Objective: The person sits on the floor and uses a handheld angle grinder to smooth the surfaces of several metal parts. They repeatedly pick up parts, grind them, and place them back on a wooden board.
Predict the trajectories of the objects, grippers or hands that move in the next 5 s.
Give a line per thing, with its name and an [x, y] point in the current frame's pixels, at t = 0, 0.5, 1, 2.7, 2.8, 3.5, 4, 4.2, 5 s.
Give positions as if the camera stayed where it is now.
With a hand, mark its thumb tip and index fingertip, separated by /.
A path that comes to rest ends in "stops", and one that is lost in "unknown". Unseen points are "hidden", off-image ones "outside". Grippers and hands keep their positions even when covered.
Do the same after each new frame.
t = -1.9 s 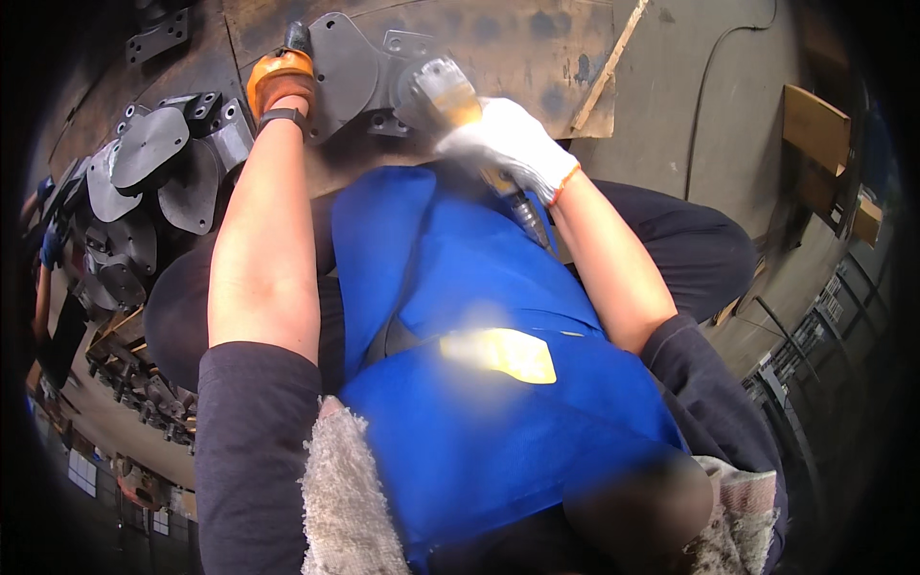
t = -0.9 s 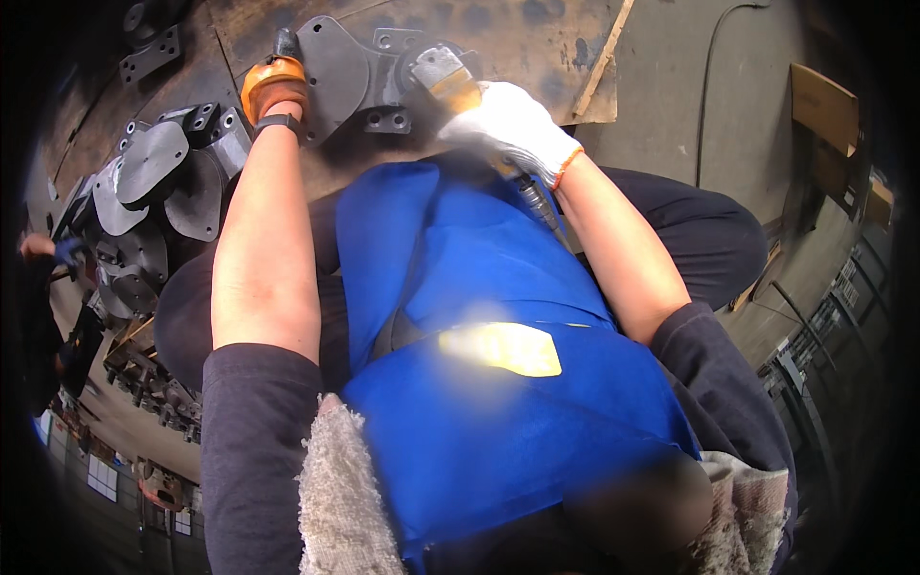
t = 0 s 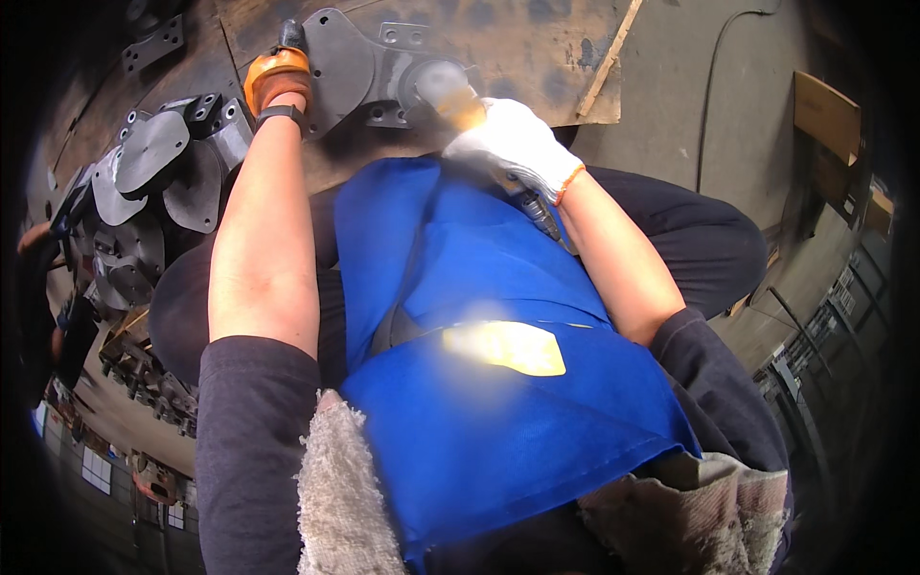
yellow angle grinder: [466, 114] [486, 117] [447, 133] [459, 121] [454, 121] [468, 123] [452, 124] [475, 123] [517, 99]
left hand: [293, 32]/[278, 59] [297, 37]/[280, 55] [305, 48]/[284, 59] [296, 45]/[275, 65] [297, 44]/[275, 65] [289, 64]/[285, 64] [292, 49]/[279, 62] [292, 56]/[282, 63] [292, 64]/[285, 65]
right hand: [451, 147]/[472, 140] [470, 156]/[486, 138] [441, 173]/[462, 156] [452, 159]/[471, 145] [446, 161]/[466, 147] [457, 162]/[473, 146] [448, 165]/[466, 150] [462, 160]/[480, 146] [497, 124]/[507, 124]

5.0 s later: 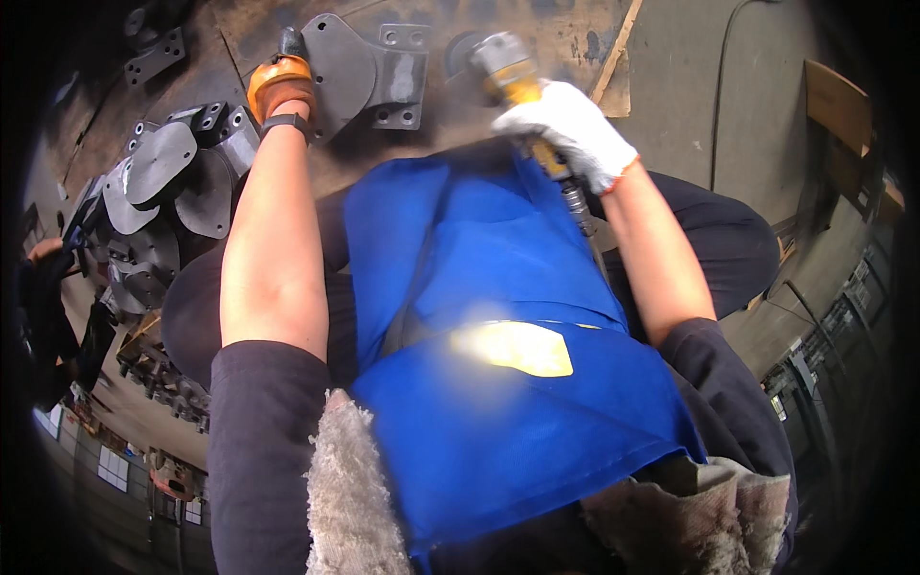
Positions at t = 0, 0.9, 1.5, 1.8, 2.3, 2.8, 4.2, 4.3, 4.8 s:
yellow angle grinder: [523, 95] [762, 115] [760, 92] [756, 86] [755, 85] [749, 85] [757, 115] [749, 101] [757, 109]
gray metal bracket with oval plate: [351, 78] [360, 71] [359, 64] [290, 62] [91, 140] [111, 168] [114, 157] stops
gray metal bracket with oval plate: [149, 40] [149, 40] [149, 40] [149, 40] [149, 40] [149, 40] outside outside [406, 32]
left hand: [295, 70]/[287, 71] [314, 61]/[287, 72] [317, 44]/[292, 49] [256, 45]/[233, 54] [76, 136]/[71, 156] [96, 188]/[100, 200] [244, 1]/outside [303, 8]/outside [430, 46]/[399, 25]
right hand: [503, 122]/[515, 121] [754, 88]/[724, 58] [732, 59]/[704, 34] [734, 52]/[697, 31] [735, 52]/[701, 27] [736, 59]/[710, 43] [749, 104]/[730, 81] [745, 94]/[722, 71] [723, 95]/[700, 77]

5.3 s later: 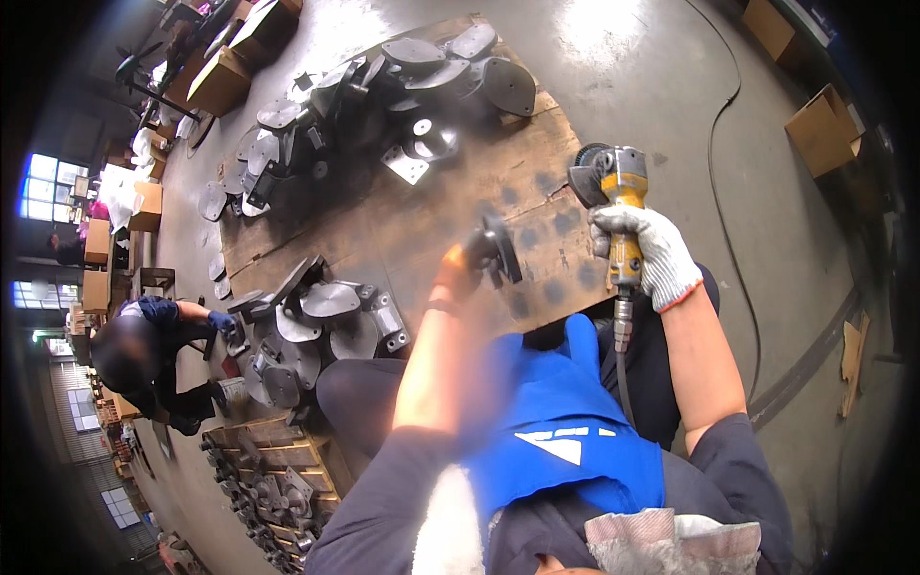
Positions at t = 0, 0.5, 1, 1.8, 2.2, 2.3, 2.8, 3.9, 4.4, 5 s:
yellow angle grinder: [622, 213] [628, 239] [586, 262] [559, 280] [540, 326] stops
gray metal bracket with oval plate: [496, 250] [462, 271] [443, 279] [457, 288] [443, 291] stops
left hand: [482, 255]/[487, 242] [409, 261]/[439, 255] [390, 273]/[394, 274] [470, 280]/[460, 274] [482, 286]/[470, 270] [502, 295]/[495, 279] [461, 279]/[478, 274] [466, 326]/[511, 343] [480, 305]/[520, 321] [471, 312]/[510, 322]
right hand: [605, 219]/[605, 216] [603, 233]/[604, 234] [561, 251]/[569, 255] [541, 289]/[561, 283] [510, 281]/[534, 269] [499, 280]/[523, 267] [470, 334]/[471, 306] [519, 515]/[501, 493] [544, 498]/[528, 479] [538, 492]/[523, 477]

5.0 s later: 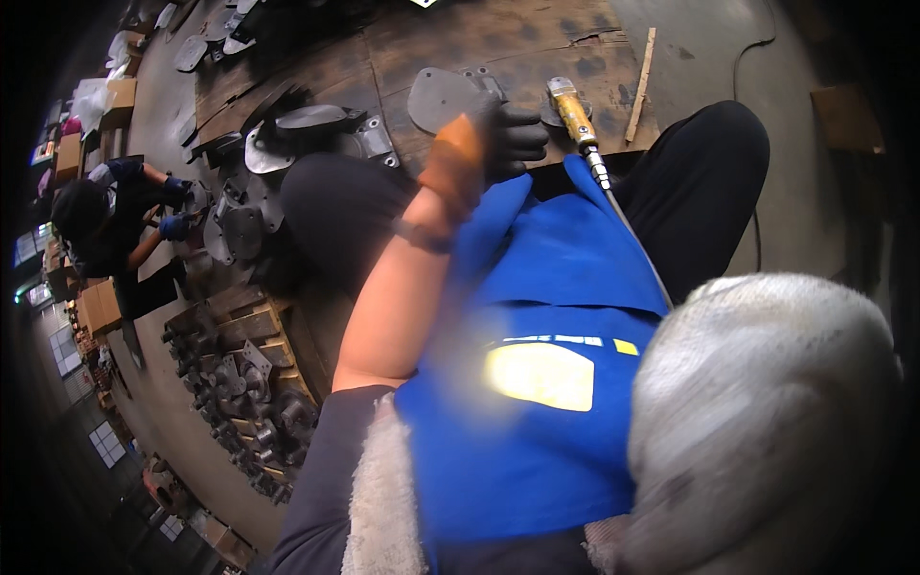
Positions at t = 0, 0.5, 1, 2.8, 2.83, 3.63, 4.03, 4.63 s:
left hand: [500, 88]/[540, 118] [508, 86]/[548, 116] [506, 86]/[543, 118] [603, 191]/[602, 184] [606, 190]/[604, 184] [568, 150]/[556, 149] [559, 168]/[549, 169] [443, 94]/[428, 100]
right hand: [611, 277]/[592, 246] [613, 274]/[595, 248] [614, 274]/[599, 250] [551, 125]/[551, 104] [552, 121]/[554, 101] [571, 138]/[584, 128] [560, 134]/[579, 139] [552, 130]/[563, 130]

